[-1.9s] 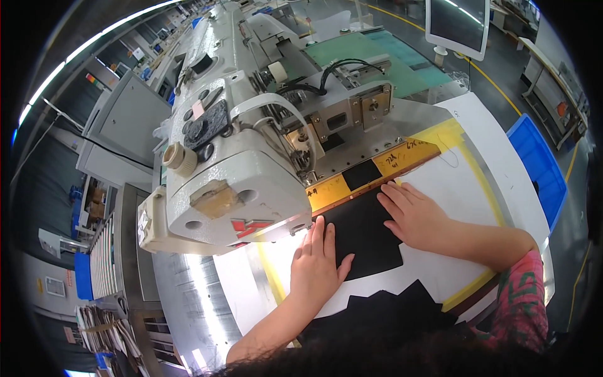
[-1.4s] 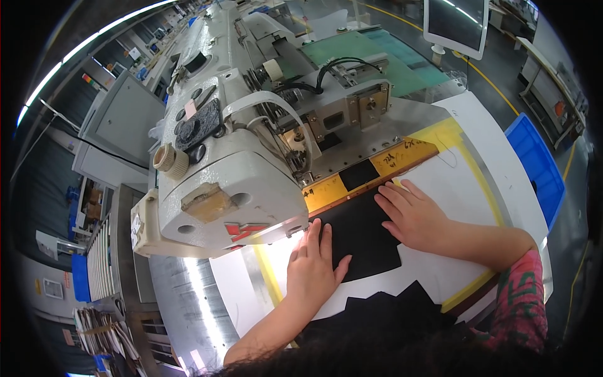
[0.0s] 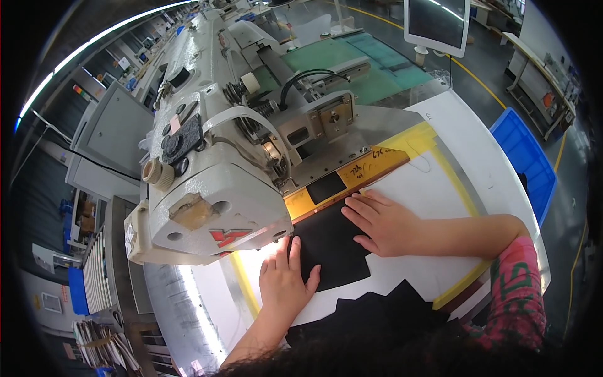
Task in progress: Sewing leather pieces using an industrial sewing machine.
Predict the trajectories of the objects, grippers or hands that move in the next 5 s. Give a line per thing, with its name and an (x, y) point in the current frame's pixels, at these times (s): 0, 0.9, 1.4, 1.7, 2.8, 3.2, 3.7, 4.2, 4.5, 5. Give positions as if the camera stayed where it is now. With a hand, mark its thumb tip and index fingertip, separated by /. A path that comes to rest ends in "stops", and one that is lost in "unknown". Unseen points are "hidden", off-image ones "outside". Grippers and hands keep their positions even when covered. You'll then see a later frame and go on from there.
black notched leather piece: (332, 248) (348, 243) (355, 235) (348, 234) (345, 235) (345, 240) (336, 243) (326, 244) (327, 247) (411, 331)
left hand: (314, 268)/(296, 238) (312, 262)/(294, 240) (342, 257)/(325, 230) (360, 246)/(343, 218) (358, 245)/(342, 218) (387, 292)/(387, 276) (391, 324)/(393, 315) (323, 335)/(323, 331) (329, 315)/(335, 313) (371, 298)/(380, 291)
right hand: (357, 240)/(348, 209) (358, 240)/(348, 210) (369, 235)/(359, 211) (368, 233)/(358, 210) (367, 229)/(358, 212) (369, 231)/(363, 223) (359, 273)/(341, 253) (341, 269)/(329, 257) (343, 272)/(328, 259) (370, 262)/(371, 246)

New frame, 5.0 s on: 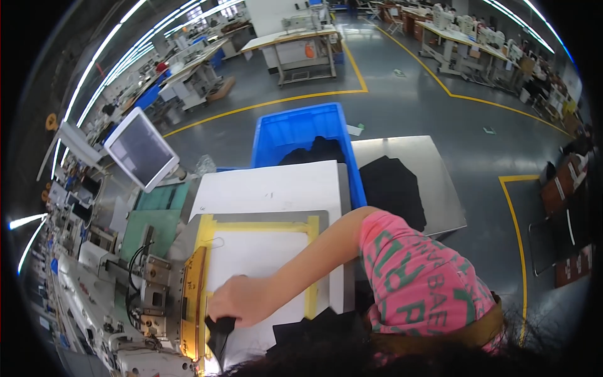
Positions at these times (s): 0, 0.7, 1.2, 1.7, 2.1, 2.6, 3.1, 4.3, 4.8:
black notched leather piece: (220, 337) (382, 147) (369, 193) hidden hidden hidden hidden hidden hidden
small rounded black leather piece: hidden hidden hidden outside outside outside hidden outside (215, 322)
left hand: (290, 330)/(284, 322) (292, 310)/(286, 300) (269, 372)/(258, 367) outside outside outside unknown
right hand: (233, 322)/(222, 315) (379, 173)/(375, 171) (294, 301)/(300, 300) (242, 334)/(246, 332) (243, 332)/(245, 329) (244, 335)/(246, 333) (241, 338)/(242, 335) (234, 350)/(228, 353) (241, 316)/(219, 308)

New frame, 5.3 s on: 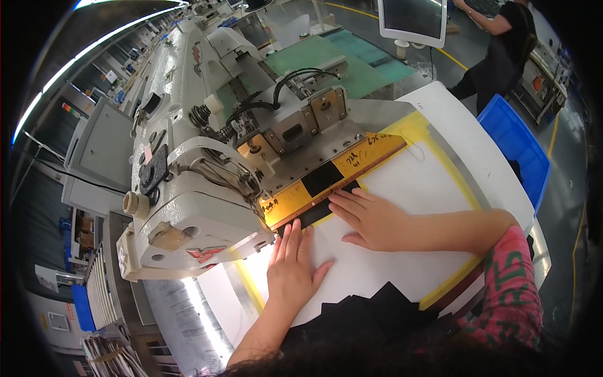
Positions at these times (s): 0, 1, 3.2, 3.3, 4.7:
small rounded black leather piece: (318, 210) (319, 209) (328, 202) (328, 202) hidden
left hand: (330, 261)/(307, 226) (324, 261)/(305, 231) (325, 264)/(317, 244) (328, 265)/(318, 242) (325, 259)/(304, 231)
right hand: (345, 240)/(334, 204) (348, 239)/(343, 202) (345, 216)/(351, 208) (346, 210)/(353, 202) (335, 241)/(319, 221)

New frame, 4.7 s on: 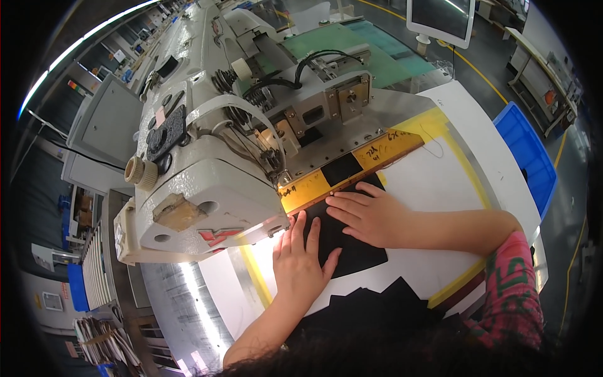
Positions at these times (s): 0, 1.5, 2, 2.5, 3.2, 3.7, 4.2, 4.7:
left hand: (335, 250)/(316, 219) (339, 253)/(314, 221) (336, 251)/(312, 222) (334, 249)/(310, 224) (329, 247)/(308, 224) (377, 230)/(362, 199) stops
right hand: (347, 232)/(332, 210) (357, 233)/(344, 205) (356, 234)/(343, 207) (356, 233)/(343, 207) (381, 216)/(369, 196) (386, 212)/(375, 194) stops

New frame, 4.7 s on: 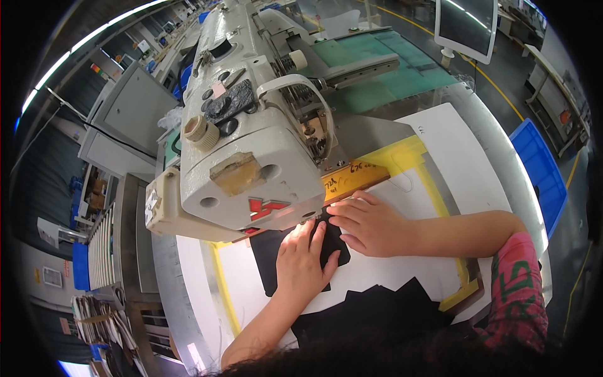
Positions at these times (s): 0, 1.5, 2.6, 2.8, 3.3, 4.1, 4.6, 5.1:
black notched leather piece: (297, 254) (307, 230) (525, 303) (499, 308) hidden hidden hidden hidden
small rounded black leather piece: hidden hidden hidden hidden outside (251, 354) (169, 359) (244, 293)
left hand: (334, 252)/(321, 223) (313, 326)/(301, 307) (270, 268)/(274, 262) (260, 272)/(265, 264) (162, 324)/(163, 321) (239, 354)/(236, 352) (156, 355)/(165, 357) (232, 265)/(218, 258)
right hand: (345, 238)/(336, 220) (301, 258)/(288, 245) (517, 305)/(519, 299) (455, 330)/(456, 323) (341, 254)/(346, 250) (331, 245)/(337, 242) (290, 241)/(296, 236) (280, 273)/(251, 273)

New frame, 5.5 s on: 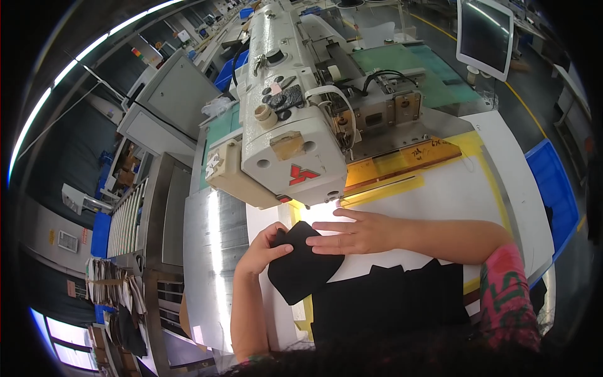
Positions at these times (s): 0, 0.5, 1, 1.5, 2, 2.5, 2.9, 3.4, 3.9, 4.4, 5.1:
small rounded black leather piece: (303, 264) (316, 230) (378, 190) (372, 193) (373, 191) (373, 191) (373, 191) (372, 191) (372, 193) (376, 193) (378, 194)
left hand: (291, 246)/(291, 234) (290, 202)/(279, 195) (375, 234)/(376, 203) (380, 234)/(371, 197) (375, 235)/(366, 199) (374, 234)/(365, 201) (372, 234)/(362, 202) (371, 238)/(362, 205) (371, 239)/(362, 207) (378, 236)/(368, 206) (376, 235)/(368, 205)
right hand: (343, 243)/(317, 247) (357, 222)/(355, 217) (401, 217)/(397, 187) (395, 222)/(392, 188) (396, 223)/(393, 187) (397, 220)/(399, 186) (398, 222)/(401, 187) (397, 226)/(397, 190) (395, 229)/(395, 194) (404, 228)/(402, 192) (406, 227)/(405, 192)

